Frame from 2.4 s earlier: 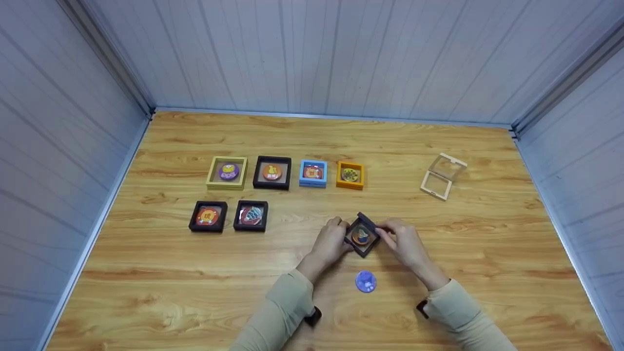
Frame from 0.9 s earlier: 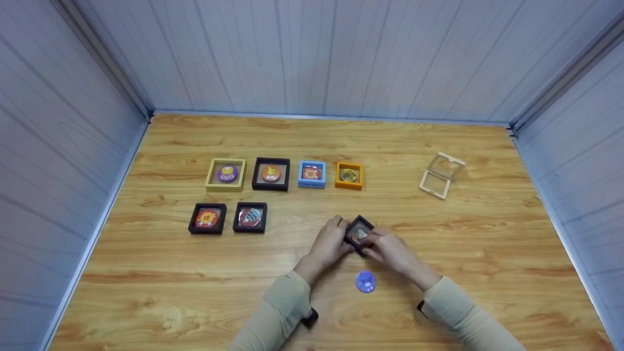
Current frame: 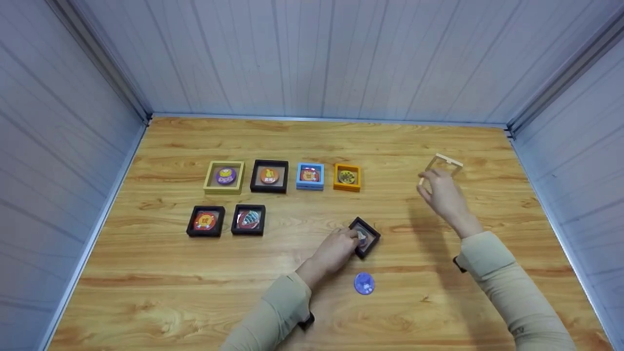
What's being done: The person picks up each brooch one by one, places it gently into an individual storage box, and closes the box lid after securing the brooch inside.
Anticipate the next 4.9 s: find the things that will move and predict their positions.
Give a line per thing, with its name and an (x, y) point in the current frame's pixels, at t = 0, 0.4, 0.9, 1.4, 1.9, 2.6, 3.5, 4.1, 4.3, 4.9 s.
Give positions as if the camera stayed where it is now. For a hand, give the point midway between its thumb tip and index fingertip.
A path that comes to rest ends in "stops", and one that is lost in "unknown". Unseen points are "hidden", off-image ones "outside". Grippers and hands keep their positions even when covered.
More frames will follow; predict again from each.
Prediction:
black display box with dark brooch: (363, 238) (359, 237) (354, 237) (346, 238) (333, 236) (315, 230) (300, 221) (294, 217) stops
beige hinged display box: (439, 177) (437, 178) (438, 178) (437, 178) (436, 180) (433, 189) (413, 208) (398, 218) (392, 221) (381, 232)
left hand: (355, 243) (351, 244) (347, 243) (340, 244) (328, 244) (312, 239) (298, 231) (293, 226) stops
right hand: (416, 180) (440, 164) (453, 163) (450, 166) (450, 171) (446, 178) (427, 197) (411, 207) (405, 211) (394, 221)

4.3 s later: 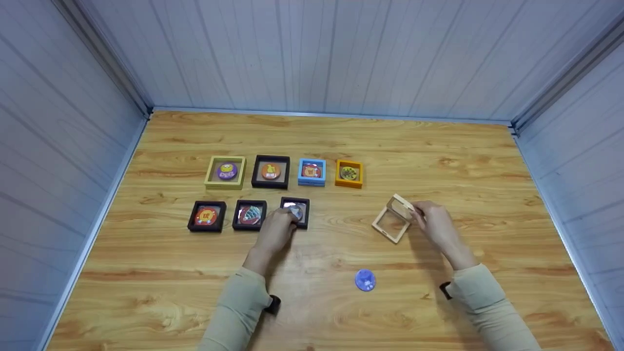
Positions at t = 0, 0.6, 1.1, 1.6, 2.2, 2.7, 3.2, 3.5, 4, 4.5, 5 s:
beige hinged display box: (394, 218) (382, 229) stops
round blue-purple brooch: (365, 280) (365, 280) (365, 280) (365, 280) (365, 280) (366, 282) (368, 285) (367, 284) (368, 276) (373, 253) (378, 239)
left hand: (293, 222) (293, 221) (301, 222) (334, 242) (366, 282) (370, 294) (369, 286) (368, 283) (367, 275) (373, 251) (377, 236)
right hand: (407, 208) (395, 218) stops

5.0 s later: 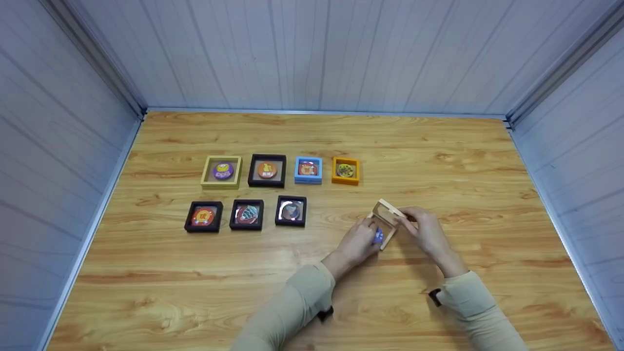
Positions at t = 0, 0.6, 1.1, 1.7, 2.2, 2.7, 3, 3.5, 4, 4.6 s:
beige hinged display box: (382, 225) (383, 225) (383, 225) (381, 226) (379, 228) (378, 228) (378, 227) (377, 227) (377, 227) (370, 230)
left hand: (374, 233) (379, 225) (379, 226) (369, 231) (366, 232) (365, 231) (365, 230) (365, 230) (371, 231) (361, 234)
right hand: (393, 213) (393, 214) (393, 214) (393, 214) (388, 223) (380, 237) (379, 240) (378, 242) (376, 241) (381, 236)

